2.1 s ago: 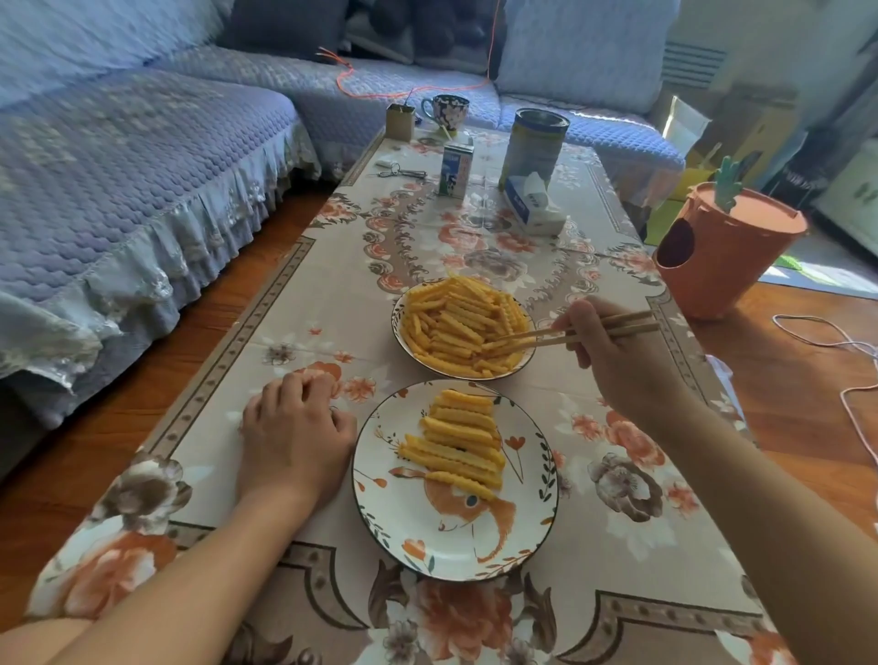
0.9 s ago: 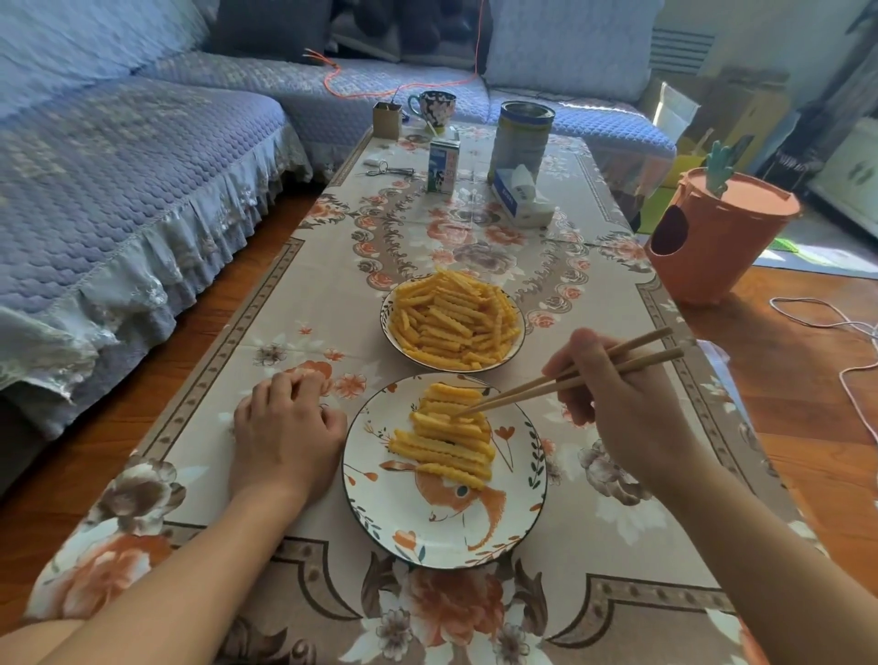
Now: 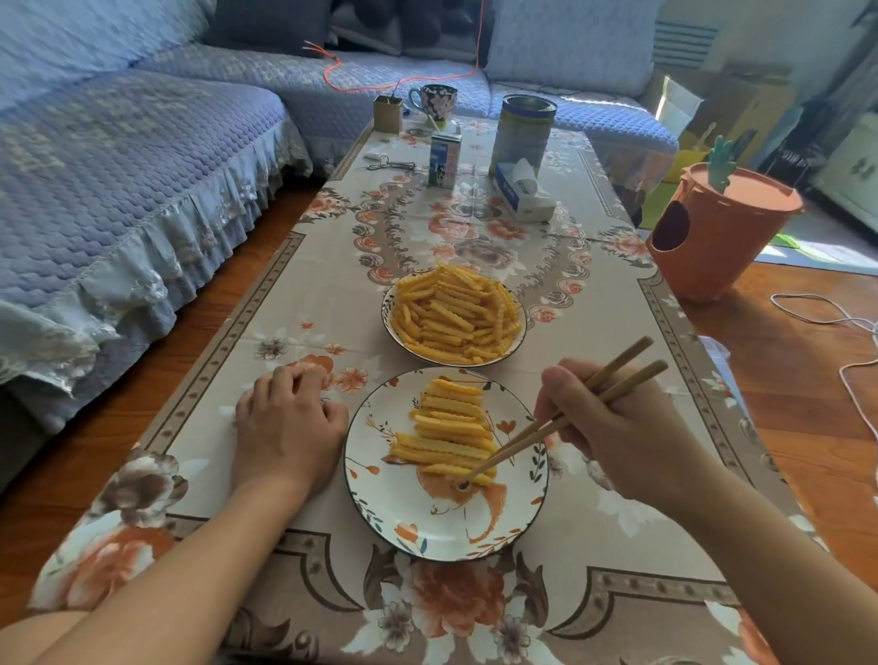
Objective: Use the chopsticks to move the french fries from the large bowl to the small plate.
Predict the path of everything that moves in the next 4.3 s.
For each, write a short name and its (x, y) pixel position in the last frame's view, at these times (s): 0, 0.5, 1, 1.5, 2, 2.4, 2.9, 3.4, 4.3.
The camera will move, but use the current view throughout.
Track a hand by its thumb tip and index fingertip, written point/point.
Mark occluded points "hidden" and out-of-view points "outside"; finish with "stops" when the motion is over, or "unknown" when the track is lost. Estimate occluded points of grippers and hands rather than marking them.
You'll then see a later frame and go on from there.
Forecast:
wooden chopsticks: (562, 417) (566, 313) (538, 296) (565, 392) (568, 324) (516, 313) (537, 307) (574, 320) (619, 409)
crinkle-cut french fry: hidden hidden (464, 325) (451, 443) (449, 441) (449, 441) (449, 441) (449, 441) hidden
crinkle-cut french fry: hidden hidden hidden hidden hidden hidden (448, 337) (450, 355) (450, 451)
right hand: (552, 366)/(538, 413) (569, 275)/(543, 308) (545, 256)/(518, 295) (560, 341)/(539, 395) (567, 288)/(544, 319) (517, 279)/(501, 313) (551, 266)/(524, 305) (601, 272)/(558, 318) (621, 372)/(599, 402)

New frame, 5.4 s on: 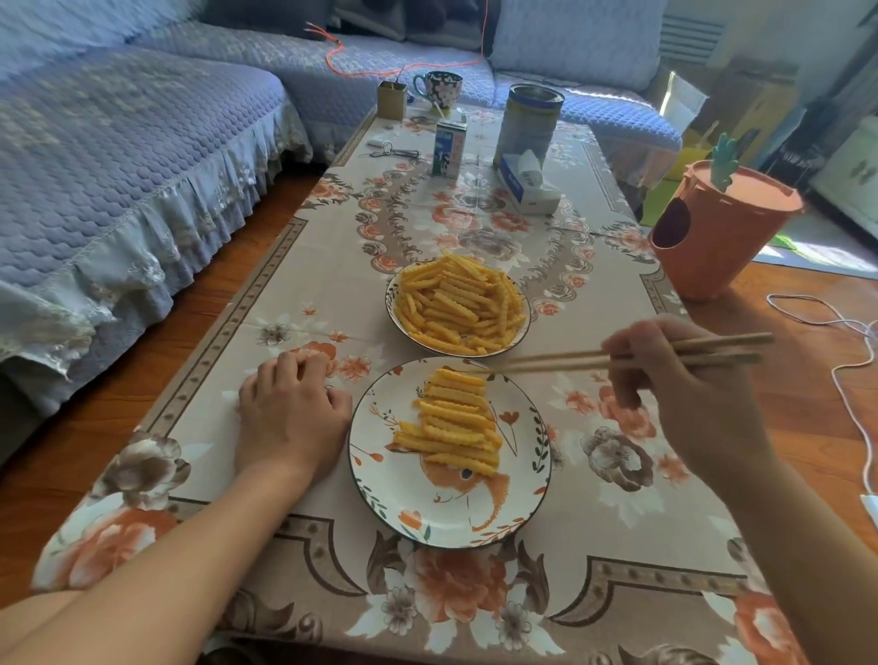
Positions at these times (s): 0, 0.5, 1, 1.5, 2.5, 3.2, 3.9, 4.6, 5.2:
wooden chopsticks: (626, 358) (566, 292) (607, 421) (639, 367) (608, 440) (577, 442) (490, 274) (505, 363) (515, 309)
crinkle-cut french fry: hidden (469, 306) (448, 448) (458, 454) (458, 454) (458, 454) hidden hidden hidden
short french fry: hidden hidden hidden hidden hidden hidden (416, 300) (401, 412) (401, 412)
right hand: (634, 320)/(604, 348) (575, 253)/(545, 288) (611, 373)/(581, 420) (652, 329)/(621, 356) (583, 402)/(583, 444) (585, 398)/(559, 438) (503, 235)/(475, 275) (529, 304)/(493, 357) (518, 268)/(497, 309)

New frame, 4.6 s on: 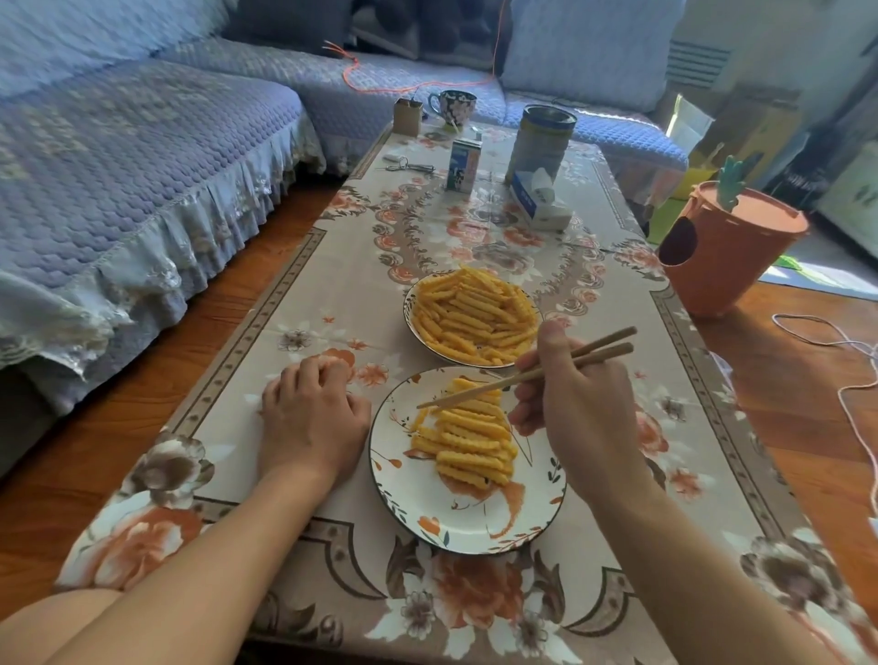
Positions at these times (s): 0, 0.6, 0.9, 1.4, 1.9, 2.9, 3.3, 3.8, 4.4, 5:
wooden chopsticks: (528, 374) (536, 323) (593, 328) (638, 393) (554, 320) (651, 439) (652, 449) (617, 454) (548, 320) (612, 441)
crinkle-cut french fry: hidden (464, 344) (460, 354) (470, 430) (470, 430) (470, 430) (470, 430) (470, 430) (470, 430) hidden
crinkle-cut french fry: hidden hidden hidden hidden (473, 349) (464, 479) (459, 484) (465, 487) (467, 487) hidden
crinkle-cut french fry: hidden hidden hidden hidden hidden hidden hidden hidden (464, 352) (463, 494)
right hand: (554, 318)/(517, 369) (540, 283)/(518, 323) (623, 276)/(576, 324) (648, 350)/(618, 389) (562, 279)/(537, 317) (684, 375)/(627, 432) (655, 396)/(635, 448) (638, 404)/(609, 448) (554, 285)/(533, 318) (620, 380)/(602, 443)

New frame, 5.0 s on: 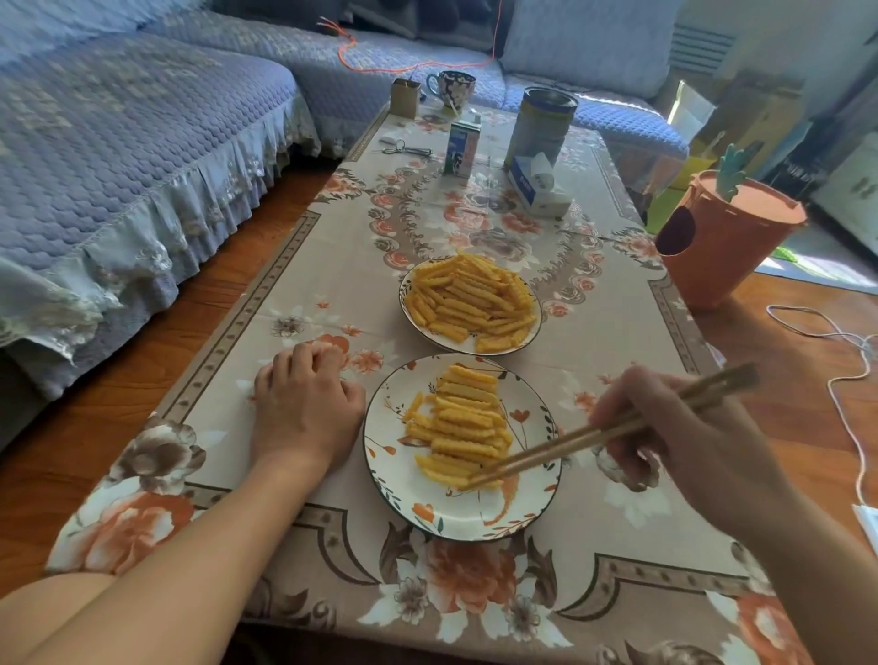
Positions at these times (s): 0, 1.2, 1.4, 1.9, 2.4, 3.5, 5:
wooden chopsticks: (610, 429) (566, 315) (523, 311) (558, 320) (507, 331) (505, 323) (612, 333)
crinkle-cut french fry: hidden hidden (450, 329) (432, 363) (418, 398) stops
right hand: (620, 368)/(600, 431) (574, 285)/(550, 311) (530, 277)/(510, 310) (596, 257)/(550, 312) (504, 286)/(506, 323) (511, 271)/(500, 317) (649, 286)/(604, 328)

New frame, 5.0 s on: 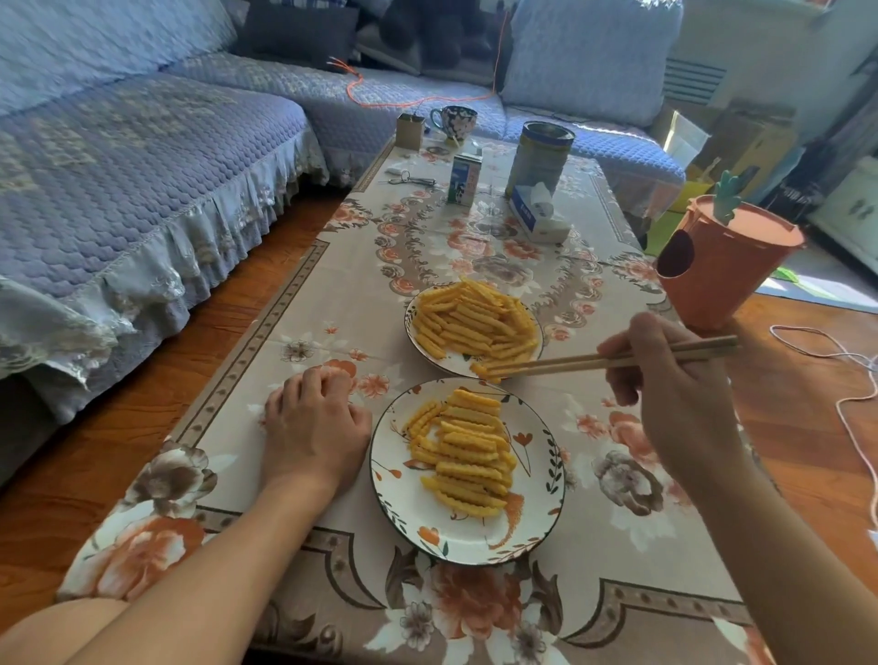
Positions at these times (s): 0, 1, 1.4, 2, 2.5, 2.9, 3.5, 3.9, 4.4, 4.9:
wooden chopsticks: (609, 359) (508, 336) (548, 341) (675, 419) (665, 371) (535, 336) (637, 398) (655, 384) (573, 333) (562, 331)
crinkle-cut french fry: hidden hidden (460, 362) (532, 427) (514, 434) stops
crinkle-cut french fry: hidden hidden hidden hidden hidden (462, 359) (519, 427) (524, 433) stops
right hand: (643, 314)/(601, 355) (513, 299)/(495, 333) (563, 297)/(533, 338) (720, 364)/(659, 410) (695, 327)/(648, 363) (538, 296)/(517, 336) (667, 338)/(624, 387) (694, 327)/(643, 370) (579, 287)/(558, 329) (572, 289)/(549, 325)

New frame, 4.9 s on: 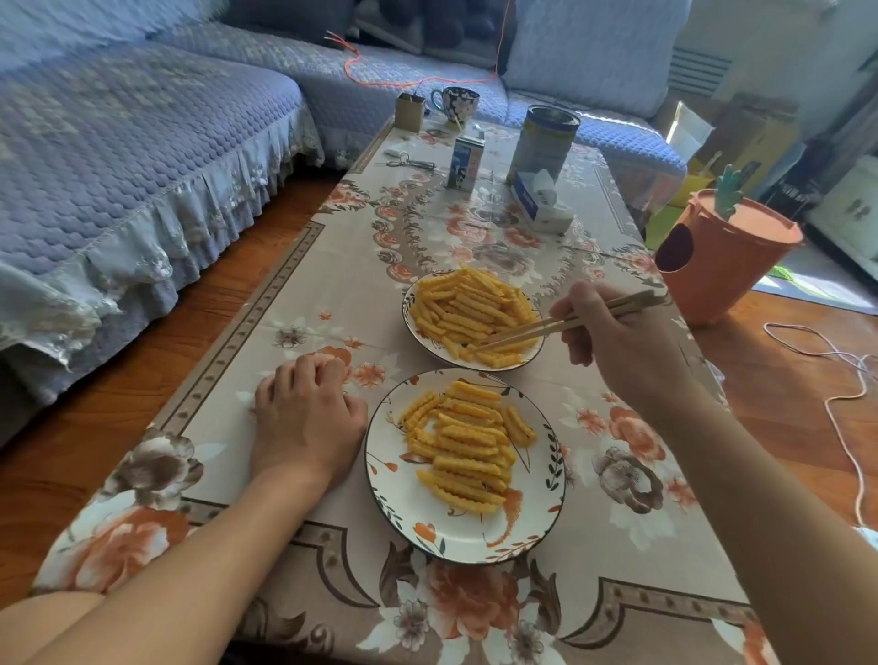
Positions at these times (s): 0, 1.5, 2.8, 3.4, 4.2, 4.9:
wooden chopsticks: (568, 322) (567, 331) (666, 381) (567, 338) (511, 348) (529, 319)
crinkle-cut french fry: (477, 350) (507, 418) stops
crinkle-cut french fry: hidden (467, 351) (516, 430) stops
crinkle-cut french fry: hidden hidden (519, 364) (484, 358) (416, 391) (412, 401)
right hand: (580, 278)/(554, 316) (588, 281)/(556, 324) (707, 345)/(653, 372) (571, 302)/(557, 333) (515, 304)/(507, 343) (529, 281)/(514, 318)

